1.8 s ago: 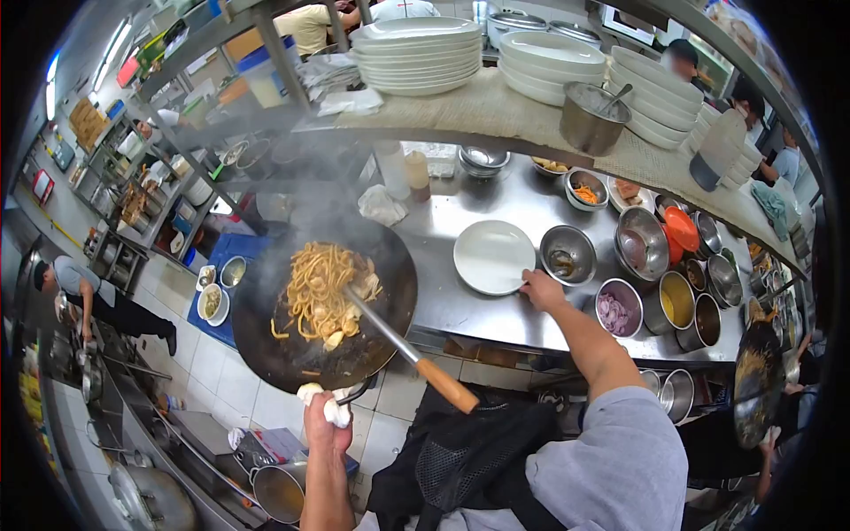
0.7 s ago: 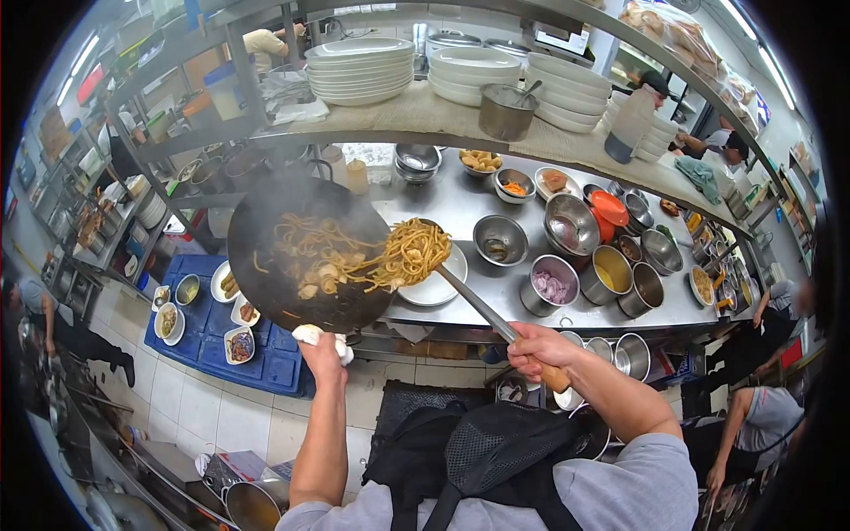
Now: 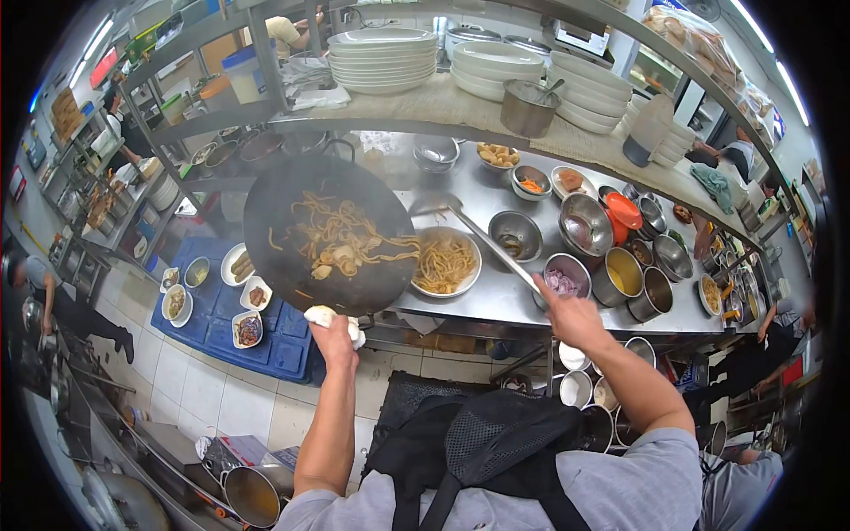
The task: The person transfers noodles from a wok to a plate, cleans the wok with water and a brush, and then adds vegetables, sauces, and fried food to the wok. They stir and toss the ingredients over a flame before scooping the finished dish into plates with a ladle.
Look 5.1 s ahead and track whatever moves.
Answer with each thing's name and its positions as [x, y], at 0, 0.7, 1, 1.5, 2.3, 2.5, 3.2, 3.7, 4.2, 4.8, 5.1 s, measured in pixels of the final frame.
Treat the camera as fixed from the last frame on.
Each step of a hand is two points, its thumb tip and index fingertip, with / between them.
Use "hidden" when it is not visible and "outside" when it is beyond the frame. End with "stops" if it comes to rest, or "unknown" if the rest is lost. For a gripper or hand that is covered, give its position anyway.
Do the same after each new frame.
black wok: [329, 235] [338, 236] [330, 241] [341, 233] [326, 232] [332, 230] [338, 224] [323, 233] [323, 236] [271, 488] outside
steel ladle with wooden handle: [498, 252] [365, 245] [448, 269] [426, 286] [480, 256] [456, 227] [489, 240] [499, 249] [512, 263] [279, 438] outside
white cloth: [335, 323] [344, 314] [334, 318] [343, 308] [333, 304] [339, 301] [330, 296] [311, 302] [299, 306] outside outside
left hand: [345, 313]/[332, 300] [351, 306]/[344, 299] [343, 306]/[337, 301] [353, 299]/[346, 293] [340, 293]/[332, 289] [346, 291]/[337, 286] [337, 288]/[327, 280] [319, 294]/[314, 288] [306, 296]/[303, 289] outside outside
right hand: [556, 315]/[542, 274] [409, 305]/[406, 262] [538, 297]/[506, 273] [512, 331]/[485, 303] [567, 283]/[533, 264] [528, 269]/[500, 239] [576, 267]/[544, 246] [590, 280]/[559, 260] [594, 298]/[565, 272] [396, 409]/[357, 407] [352, 503]/[328, 513]

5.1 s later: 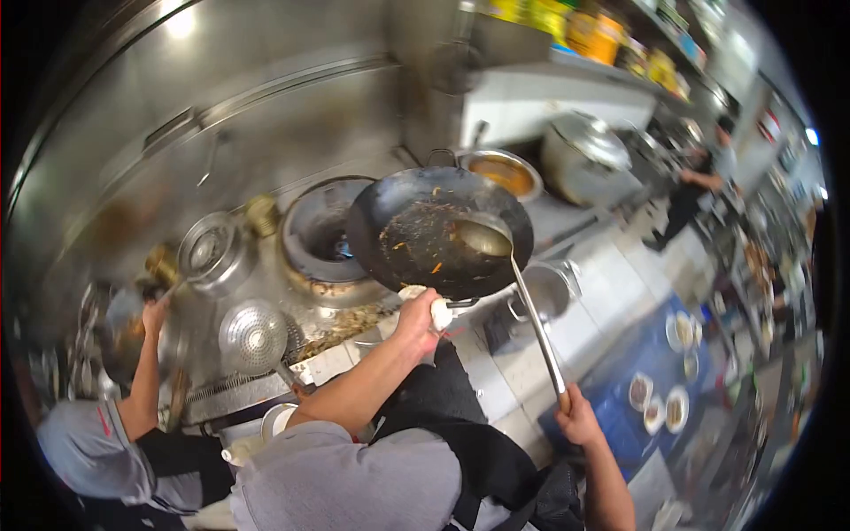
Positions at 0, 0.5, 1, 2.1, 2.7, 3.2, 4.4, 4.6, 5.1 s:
black wok: [441, 232] [340, 230] stops
steel ladle with wooden handle: [529, 308] [301, 197] [273, 197] [245, 175] [398, 164] [396, 201] [232, 203] [286, 172] [422, 168]
white cloth: [428, 305] [346, 269] [366, 423] hidden [397, 446] [415, 489] [375, 474] [340, 436] [362, 262]
left hand: [441, 288]/[441, 289] [346, 256]/[349, 260] [362, 407]/[366, 413] [367, 443]/[371, 448] [398, 431]/[398, 436] [413, 472]/[419, 479] [382, 468]/[386, 472] [341, 428]/[341, 426] [355, 249]/[364, 258]
right hand: [557, 409]/[563, 383] [385, 252]/[377, 231] [288, 221]/[287, 218] [280, 183]/[278, 180] [449, 185]/[435, 190] [463, 259]/[445, 234] [259, 205]/[256, 207] [322, 183]/[315, 179] [469, 243]/[458, 212]

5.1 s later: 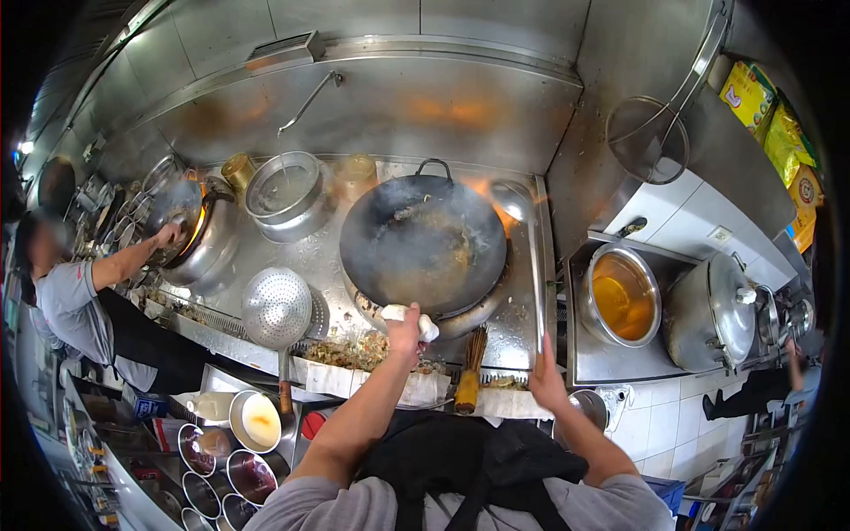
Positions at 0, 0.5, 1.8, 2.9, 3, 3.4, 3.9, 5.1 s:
black wok: [422, 246] [415, 243] [410, 241] [402, 245] [403, 246] [403, 243] stops
steel ladle with wooden handle: [537, 276] [533, 357] [473, 302] stops
white cloth: [410, 320] [344, 287] [340, 280] [322, 256] [322, 257] [320, 256] [325, 256] [329, 258]
bamboo wok brush: [470, 373] [470, 373] [376, 279] [409, 282] [438, 273] [390, 260] [402, 240] [418, 297]
left hand: [411, 303]/[418, 314] [357, 285]/[353, 283] [348, 279]/[335, 271] [332, 268]/[314, 256] [333, 269]/[315, 257] [332, 266]/[312, 253] [337, 266]/[317, 255] [340, 270]/[317, 250]
right hand: [535, 373]/[550, 332] [513, 430]/[530, 397] [392, 287]/[389, 270] [430, 293]/[423, 274] [463, 279]/[453, 263] [412, 280]/[409, 260] [416, 262]/[420, 247] [442, 307]/[435, 287]

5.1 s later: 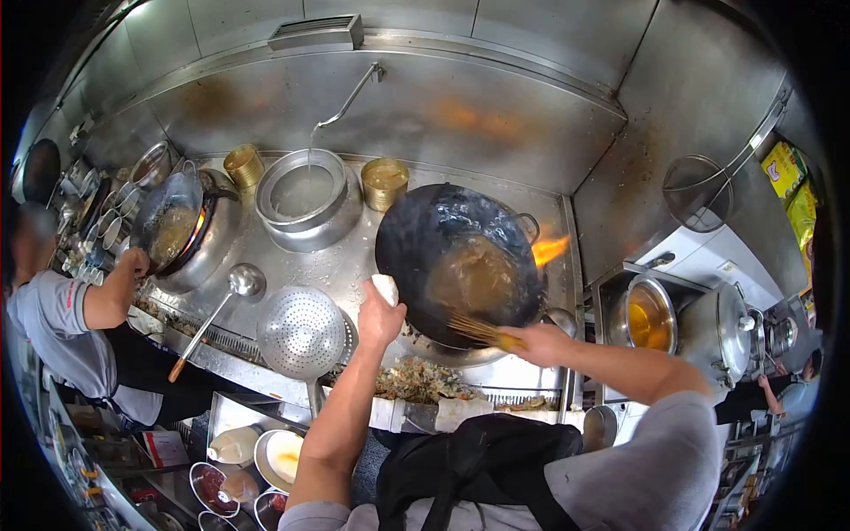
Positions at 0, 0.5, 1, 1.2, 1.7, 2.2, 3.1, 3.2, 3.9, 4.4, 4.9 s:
black wok: [458, 265] [460, 264] [462, 265] [464, 268] [462, 266] [459, 266] [463, 262] [462, 261] [456, 287] [479, 292] [545, 295]
white cloth: [385, 288] [382, 286] [384, 283] [383, 285] [383, 284] [385, 287] [390, 298] [390, 297] [376, 336] [406, 319] [481, 374]
bamboo wok brush: [486, 333] [443, 293] [434, 263] [459, 219] [492, 226] [497, 227] [485, 310] [525, 261] [559, 350] [584, 362] [560, 342]
left hand: [400, 303]/[369, 278] [397, 300]/[369, 276] [396, 297]/[371, 275] [398, 299]/[369, 274] [398, 295]/[372, 272] [399, 298]/[375, 279] [407, 310]/[378, 285] [405, 309]/[377, 284] [393, 343]/[384, 320] [421, 332]/[403, 313] [488, 385]/[476, 337]
right hand: [513, 345]/[502, 323] [467, 313]/[462, 289] [457, 289]/[458, 263] [457, 243]/[468, 229] [511, 248]/[512, 237] [520, 247]/[512, 228] [518, 323]/[504, 305] [545, 278]/[535, 264] [571, 372]/[575, 348] [599, 378]/[591, 361] [570, 334]/[561, 330]

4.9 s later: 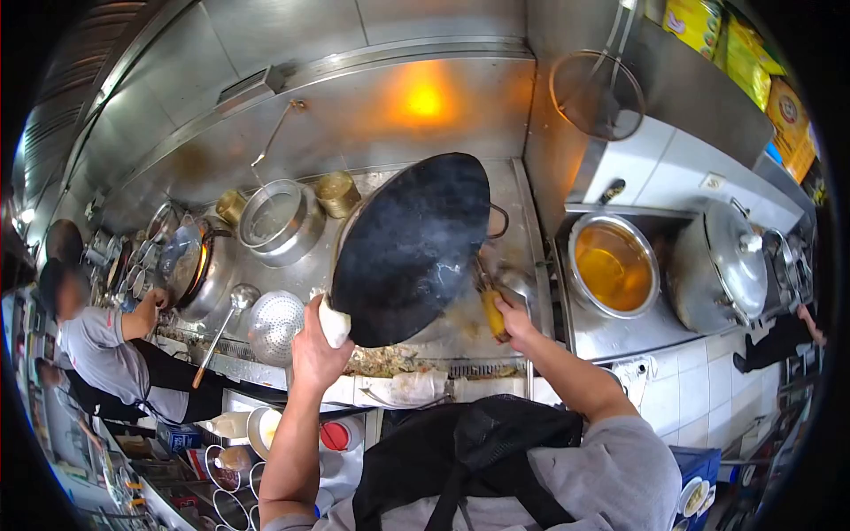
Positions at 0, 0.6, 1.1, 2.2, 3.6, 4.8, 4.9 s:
black wok: [409, 250] [392, 245] [397, 243] stops
white cloth: [331, 321] [371, 315] [377, 316] [380, 320] [337, 376] hidden hidden
bamboo wok brush: [490, 300] [430, 185] [439, 212] [367, 243] [395, 265] [508, 172] [498, 231]
left hand: [343, 332]/[317, 289] [381, 311]/[381, 310] [385, 305]/[383, 307] [384, 313]/[386, 311] [340, 385]/[331, 372] [378, 325]/[380, 305] [354, 334]/[349, 310]
right hand: [497, 289]/[493, 288] [430, 193]/[447, 181] [456, 230]/[470, 216] [381, 259]/[391, 255] [389, 261]/[399, 255] [508, 196]/[532, 180] [503, 255]/[517, 232]

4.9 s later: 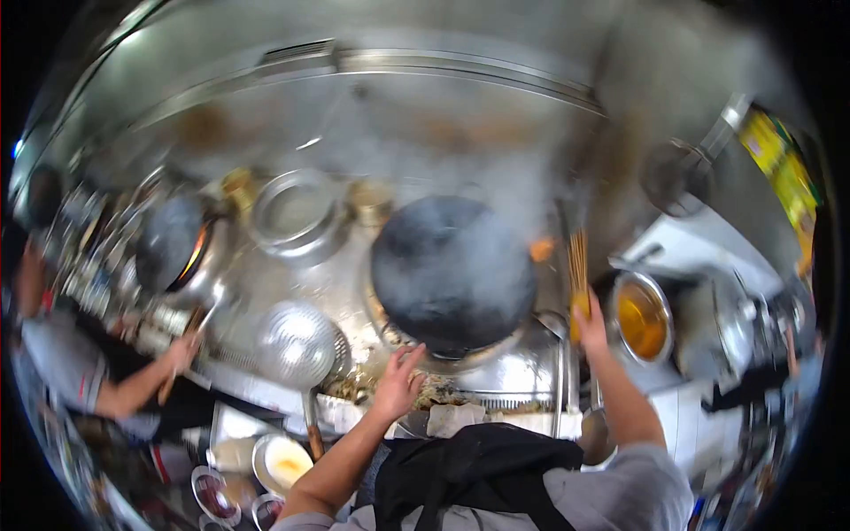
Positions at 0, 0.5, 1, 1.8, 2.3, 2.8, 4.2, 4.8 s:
steel ladle with wooden handle: [559, 372] [559, 372] [559, 372] [559, 372] [565, 397] [663, 360] [646, 343] [662, 347]
bamboo wok brush: [579, 283] [512, 381] [512, 386] [511, 396] stops
small steel bowl: hidden outside outside outside outside outside [379, 448] [436, 248]
carrot strips and vegetables: hidden outside outside outside outside outside [412, 470] [505, 307]
left hand: [423, 371]/[422, 346] [440, 521]/[425, 504] outside outside outside outside [351, 467]/[348, 467] [436, 277]/[436, 269]
right hand: [575, 304]/[586, 283] [522, 396]/[520, 386] [470, 488]/[459, 482] [561, 438]/[563, 428] [559, 460]/[561, 451] [651, 453]/[650, 434] [670, 415]/[665, 391] [653, 438]/[665, 409]

